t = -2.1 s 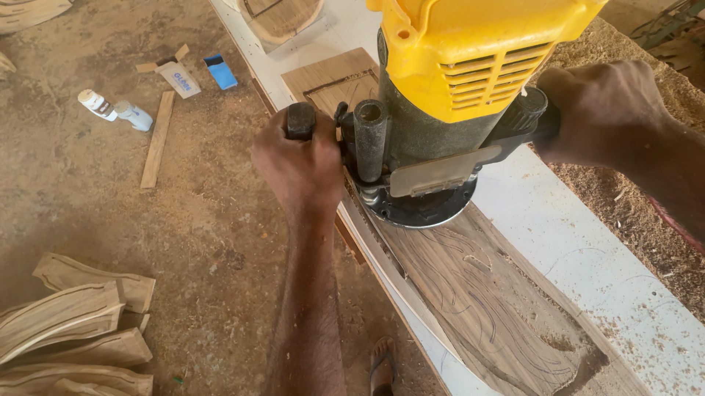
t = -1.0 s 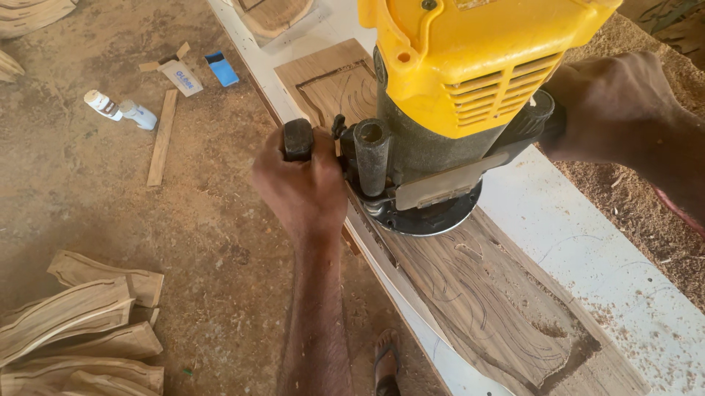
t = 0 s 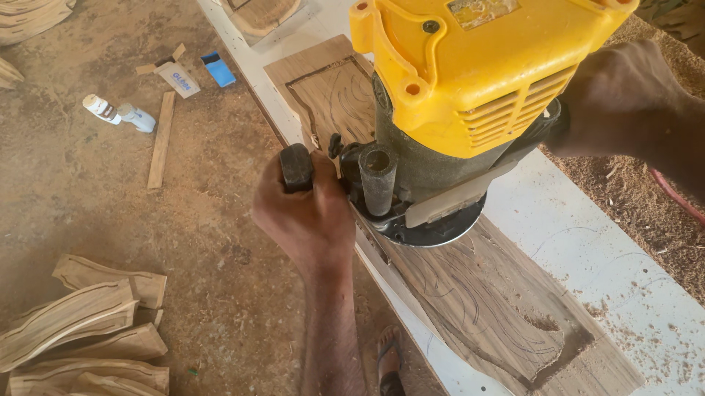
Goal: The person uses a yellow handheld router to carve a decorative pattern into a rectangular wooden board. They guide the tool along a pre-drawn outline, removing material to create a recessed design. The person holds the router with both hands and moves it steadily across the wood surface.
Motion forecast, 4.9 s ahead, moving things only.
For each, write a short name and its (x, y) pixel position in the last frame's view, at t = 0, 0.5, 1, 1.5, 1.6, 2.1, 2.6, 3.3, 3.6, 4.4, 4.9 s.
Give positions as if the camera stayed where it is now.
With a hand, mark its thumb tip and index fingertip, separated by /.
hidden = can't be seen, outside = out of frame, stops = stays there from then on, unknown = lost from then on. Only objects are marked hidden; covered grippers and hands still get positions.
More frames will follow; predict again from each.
yellow and black handheld router: (460, 137) (468, 143) (475, 149) (486, 150) (486, 151) (496, 142) (491, 136) (527, 132) (535, 135) (534, 146) (524, 157)
left hand: (309, 155)/(320, 181) (317, 170)/(327, 196) (329, 183)/(336, 197) (344, 190)/(349, 203) (346, 193)/(349, 202) (353, 180)/(356, 187) (344, 141)/(346, 164) (359, 117)/(356, 132) (363, 107)/(360, 127) (369, 101)/(368, 115) (372, 102)/(370, 110)
right hand: (561, 108)/(575, 102) (540, 110)/(546, 87) (407, 209)/(407, 190) (339, 265)/(339, 251) (339, 268)/(340, 256) (411, 209)/(416, 202) (615, 126)/(624, 125) (630, 178)/(648, 164) (633, 191)/(660, 176) (617, 212)/(650, 205) (598, 227)/(645, 232)

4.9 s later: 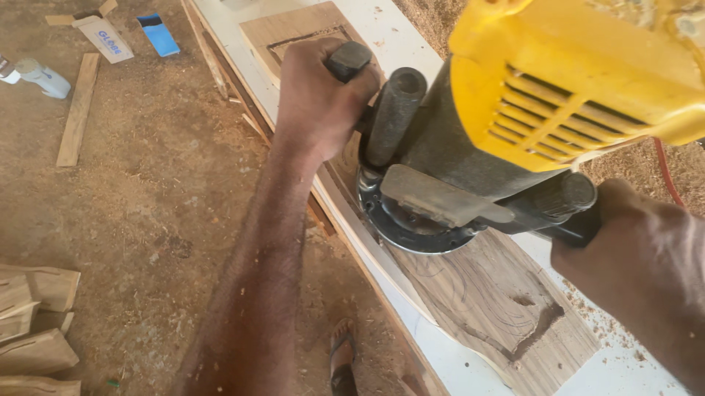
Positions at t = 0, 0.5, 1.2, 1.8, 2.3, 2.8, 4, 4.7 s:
yellow and black handheld router: (507, 145) (477, 168) (490, 160) (507, 130) (481, 116) (463, 97) (430, 104) (484, 110)
left hand: (367, 78)/(365, 86) (365, 79)/(356, 95) (352, 106)/(343, 132) (356, 98)/(358, 116) (356, 71)/(346, 91) (347, 58)/(341, 78) (324, 65)/(323, 83) (359, 76)/(356, 93)
right hand: (559, 213)/(595, 219) (541, 239)/(585, 242) (578, 186)/(587, 193) (583, 175)/(592, 163) (562, 164)/(584, 171) (544, 164)/(563, 160) (528, 160)/(540, 153) (560, 157)/(573, 158)

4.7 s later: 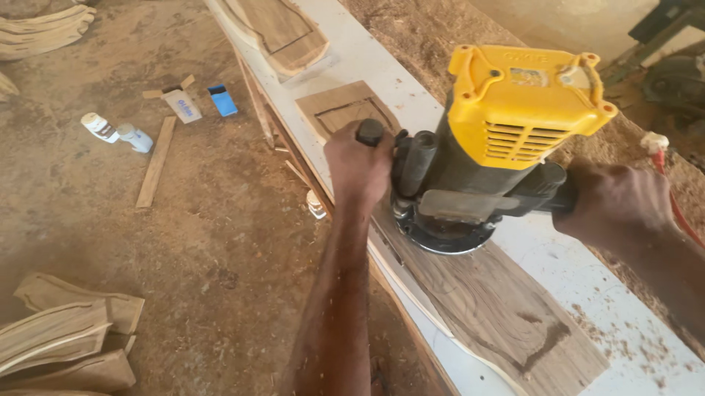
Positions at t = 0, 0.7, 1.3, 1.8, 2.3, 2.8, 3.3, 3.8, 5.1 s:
yellow and black handheld router: (490, 156) (487, 157) (442, 124) (429, 103) (449, 122) (467, 126) (442, 114) (443, 114) (435, 109)
left hand: (384, 134)/(383, 147) (382, 126)/(376, 133) (352, 105)/(350, 118) (334, 89)/(330, 105) (354, 103)/(351, 118) (367, 105)/(365, 118) (357, 90)/(352, 107) (355, 89)/(351, 103) (353, 88)/(346, 104)
right hand: (567, 193)/(579, 194) (565, 196)/(574, 195) (527, 174)/(537, 168) (510, 148)/(518, 140) (534, 169)/(540, 159) (545, 171)/(555, 167) (525, 166)/(535, 160) (525, 158)/(539, 154) (518, 166)/(529, 159)

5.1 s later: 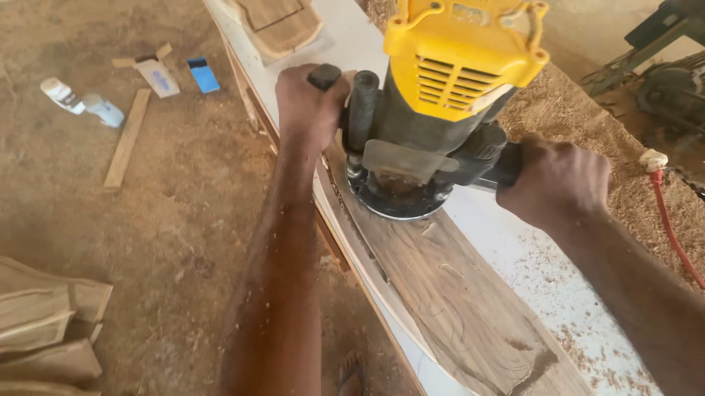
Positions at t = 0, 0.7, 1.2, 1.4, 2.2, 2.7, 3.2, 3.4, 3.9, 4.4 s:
yellow and black handheld router: (432, 112) (427, 141) (433, 160) (440, 168) (480, 182) (502, 208) (535, 239) (534, 244) (558, 262) (598, 294)
left hand: (343, 83)/(334, 100) (337, 102)/(333, 116) (343, 115)/(334, 110) (346, 120)/(338, 117) (378, 137)/(370, 146) (396, 159)/(386, 167) (421, 178)/(411, 178) (424, 185)/(416, 187) (436, 197)/(426, 204) (462, 222)/(448, 220)
right hand: (514, 179)/(525, 172) (519, 193)/(526, 184) (525, 193)/(531, 193) (530, 205)/(535, 202) (566, 229)/(577, 232) (589, 253)/(604, 261) (612, 277)/(630, 293) (616, 286)/(633, 299) (635, 304)/(651, 308) (670, 331)/(687, 334)

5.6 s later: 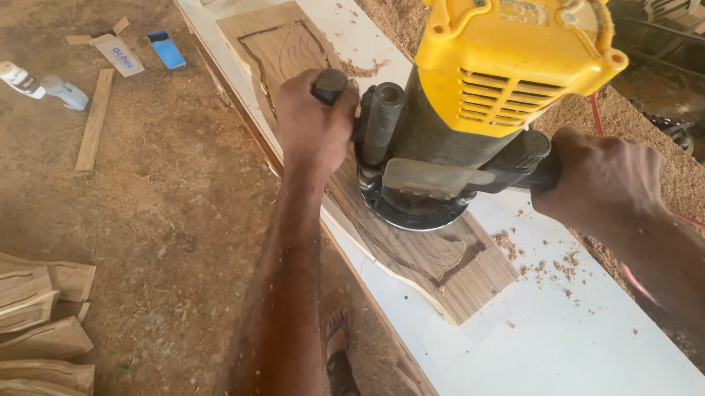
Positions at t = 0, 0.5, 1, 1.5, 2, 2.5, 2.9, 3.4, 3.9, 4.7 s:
yellow and black handheld router: (465, 123) (429, 107) (507, 179) (488, 151) (459, 141) (468, 104) (466, 116) (471, 122) (481, 132) (489, 127)
left hand: (352, 84)/(347, 94) (326, 78)/(320, 96) (377, 132)/(374, 140) (362, 107)/(357, 117) (345, 97)/(342, 114) (344, 71)/(343, 85) (339, 77)/(335, 93) (343, 79)/(338, 90) (347, 85)/(342, 96) (356, 78)/(354, 85)
right hand: (554, 165)/(567, 168) (527, 156)/(536, 148) (580, 202)/(590, 207) (565, 195)/(580, 194) (552, 180)/(563, 190) (541, 167)/(561, 164) (540, 164)/(563, 171) (537, 177)/(558, 168) (547, 184)/(566, 174) (545, 185)/(565, 176)

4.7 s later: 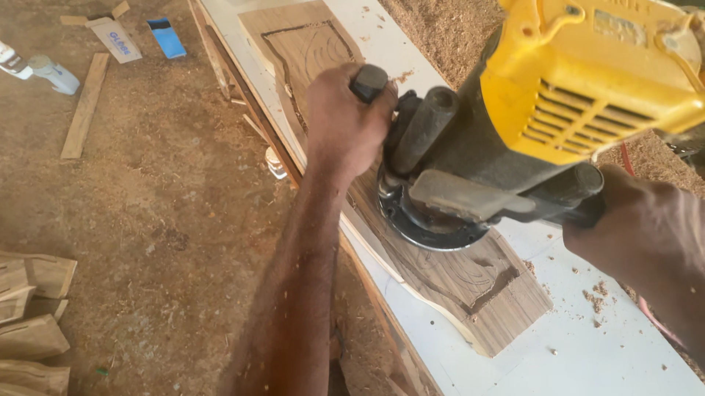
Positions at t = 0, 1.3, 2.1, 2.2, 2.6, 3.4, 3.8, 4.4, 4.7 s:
yellow and black handheld router: (527, 148) (481, 82) (440, 95) (438, 89) (416, 64) (422, 54) (409, 65) (415, 47) (405, 39)
left hand: (391, 88)/(386, 95) (352, 39)/(349, 52) (325, 54)/(321, 67) (323, 51)/(318, 64) (311, 27)/(307, 41) (303, 12)/(301, 26) (311, 6)/(303, 20) (314, 4)/(311, 7) (310, 6)/outside
right hand: (575, 210)/(597, 203) (535, 157)/(559, 146) (517, 140)/(527, 136) (513, 135)/(524, 132) (496, 127)/(508, 120) (493, 104)/(504, 102) (497, 119)/(505, 122) (491, 115)/(504, 110) (482, 108)/(493, 98)

